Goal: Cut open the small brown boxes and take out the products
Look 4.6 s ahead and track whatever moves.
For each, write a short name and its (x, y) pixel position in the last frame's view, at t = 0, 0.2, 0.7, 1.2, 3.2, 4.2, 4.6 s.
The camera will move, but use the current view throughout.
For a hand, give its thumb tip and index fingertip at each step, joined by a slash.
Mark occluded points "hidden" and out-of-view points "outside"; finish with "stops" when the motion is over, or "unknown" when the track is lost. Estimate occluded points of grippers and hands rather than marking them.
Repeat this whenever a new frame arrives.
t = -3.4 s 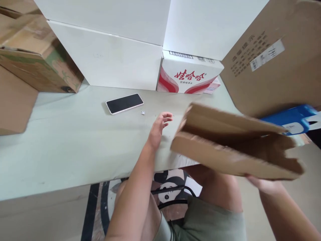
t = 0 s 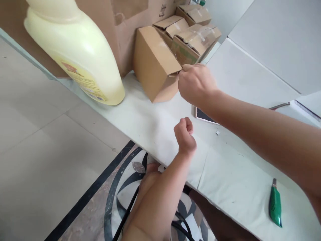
plain brown cardboard box: (156, 65) (173, 89) (276, 174) (294, 186) outside outside outside
green utility knife: (275, 204) (275, 204) (275, 204) (275, 204) outside outside outside
left hand: (180, 115)/(183, 131) (177, 120)/(178, 131) (258, 154)/(253, 146) (281, 174)/(263, 162) (301, 200)/(280, 190) outside/(295, 203) outside/(297, 205)
right hand: (178, 83)/(181, 91) (207, 109)/(200, 103) (294, 203)/(287, 191) (314, 209)/(284, 199) outside outside outside

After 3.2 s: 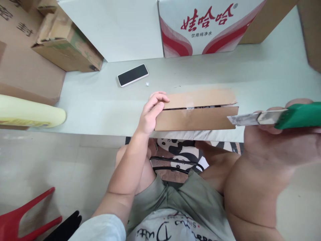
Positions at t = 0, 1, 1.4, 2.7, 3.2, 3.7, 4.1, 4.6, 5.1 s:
plain brown cardboard box: (196, 111) (199, 111) (199, 111) (203, 113) (201, 114) (197, 112) (195, 109) (186, 111) (192, 116)
green utility knife: (293, 116) (264, 106) (262, 105) hidden (257, 103) stops
left hand: (164, 102)/(167, 103) (173, 108)/(174, 106) (174, 108)/(176, 107) (166, 108)/(161, 97) (156, 117)/(174, 115) unknown
right hand: outside/(308, 86) (266, 97)/(257, 109) (258, 97)/(260, 104) unknown

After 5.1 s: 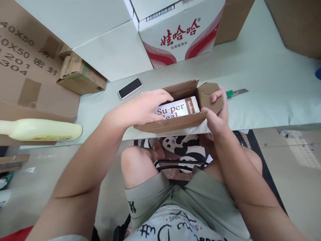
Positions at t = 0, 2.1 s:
plain brown cardboard box: (176, 112) (169, 107)
white Super Meal product box: (177, 109) outside
left hand: (169, 121)/(173, 106) outside
right hand: (200, 111)/(210, 103) outside

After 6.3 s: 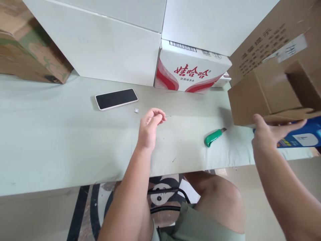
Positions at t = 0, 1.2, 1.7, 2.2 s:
left hand: (161, 115)/(163, 117) (170, 118)/(171, 121) (171, 118)/(171, 122) (113, 121)/(117, 128)

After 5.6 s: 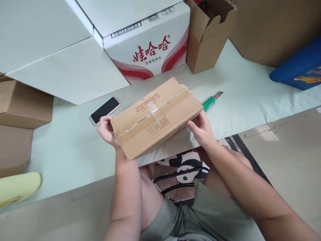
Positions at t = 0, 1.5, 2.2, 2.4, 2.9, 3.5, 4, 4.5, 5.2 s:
green utility knife: (209, 102) (211, 101) (240, 108) (282, 54) (248, 80) (211, 110) (201, 109) (200, 107) (205, 113)
taped brown box with red print: (156, 117) (149, 117) (148, 118) (145, 119) (142, 119) (146, 117) stops
right hand: (186, 122)/(186, 106) (195, 112)/(198, 108) (241, 111)/(225, 97) (280, 94)/(265, 55) unknown

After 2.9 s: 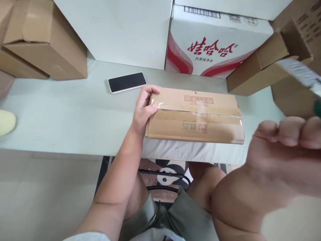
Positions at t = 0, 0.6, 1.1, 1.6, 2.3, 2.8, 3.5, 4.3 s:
green utility knife: outside (280, 142) (268, 136) (278, 134) (280, 141) (275, 147) (272, 150) (274, 146)

